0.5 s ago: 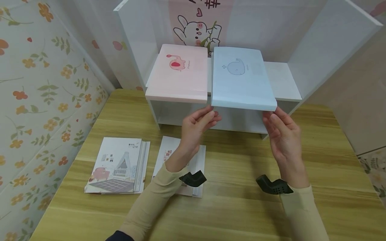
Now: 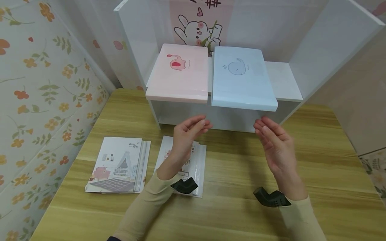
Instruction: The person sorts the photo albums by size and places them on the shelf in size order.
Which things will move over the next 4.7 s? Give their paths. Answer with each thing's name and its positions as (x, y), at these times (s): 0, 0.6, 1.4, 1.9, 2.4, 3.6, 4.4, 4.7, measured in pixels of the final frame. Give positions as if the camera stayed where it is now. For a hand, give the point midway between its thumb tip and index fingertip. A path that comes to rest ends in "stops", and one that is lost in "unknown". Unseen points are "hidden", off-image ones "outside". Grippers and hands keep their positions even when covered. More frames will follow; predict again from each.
left hand: (207, 119) (190, 133) (166, 147) (154, 155) (159, 163) (160, 166) stops
right hand: (265, 123) (245, 141) (220, 161) (210, 168) (207, 169) (209, 166) (203, 169) (202, 171)

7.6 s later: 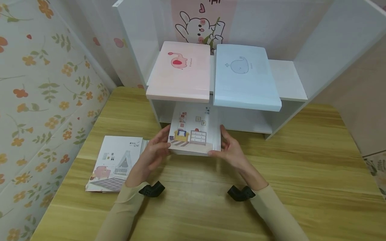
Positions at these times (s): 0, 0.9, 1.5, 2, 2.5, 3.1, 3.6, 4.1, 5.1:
stack of small albums with yellow armchair cover: (195, 127) (192, 113) (191, 110) (189, 108) stops
left hand: (172, 135) (169, 124) (168, 118) (169, 116) (170, 116) (171, 115) (166, 126) (157, 136) (120, 153)
right hand: (218, 139) (214, 125) (212, 120) (209, 120) (205, 122) (205, 122) (208, 126) (201, 140) (182, 158)

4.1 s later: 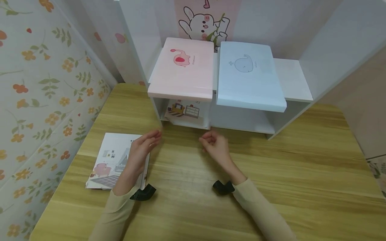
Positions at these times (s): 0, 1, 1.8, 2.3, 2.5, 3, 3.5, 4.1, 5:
left hand: (158, 135) (121, 151) (96, 157) (91, 169) (94, 170) (95, 171) stops
right hand: (203, 139) (183, 157) (163, 167) (150, 176) (148, 177) (148, 174) (150, 173) (148, 174) (143, 172)

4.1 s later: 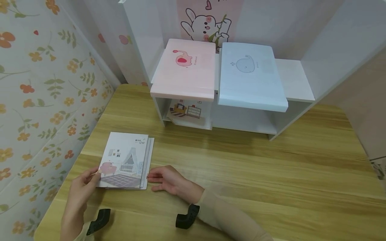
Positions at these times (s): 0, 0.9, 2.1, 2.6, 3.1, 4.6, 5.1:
stack of small albums with pink armchair cover: (125, 161) (124, 161) (124, 162) (125, 159) (135, 157) (175, 148) (190, 144)
left hand: (99, 172) (100, 172) (101, 174) (101, 176) (109, 175) (150, 168) (166, 161)
right hand: (150, 173) (145, 171) (145, 174) (148, 172) (158, 172) (199, 170) (213, 167)

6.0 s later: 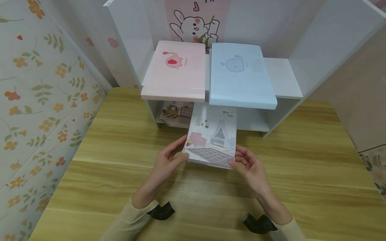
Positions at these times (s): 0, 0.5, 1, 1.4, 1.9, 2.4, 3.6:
stack of small albums with pink armchair cover: (212, 133) (222, 129) (232, 124) (234, 121) (236, 118) (236, 116) (238, 114)
left hand: (190, 146) (201, 140) (212, 133) (216, 129) (219, 127) (220, 126) (223, 128)
right hand: (233, 156) (243, 148) (252, 143) (254, 137) stops

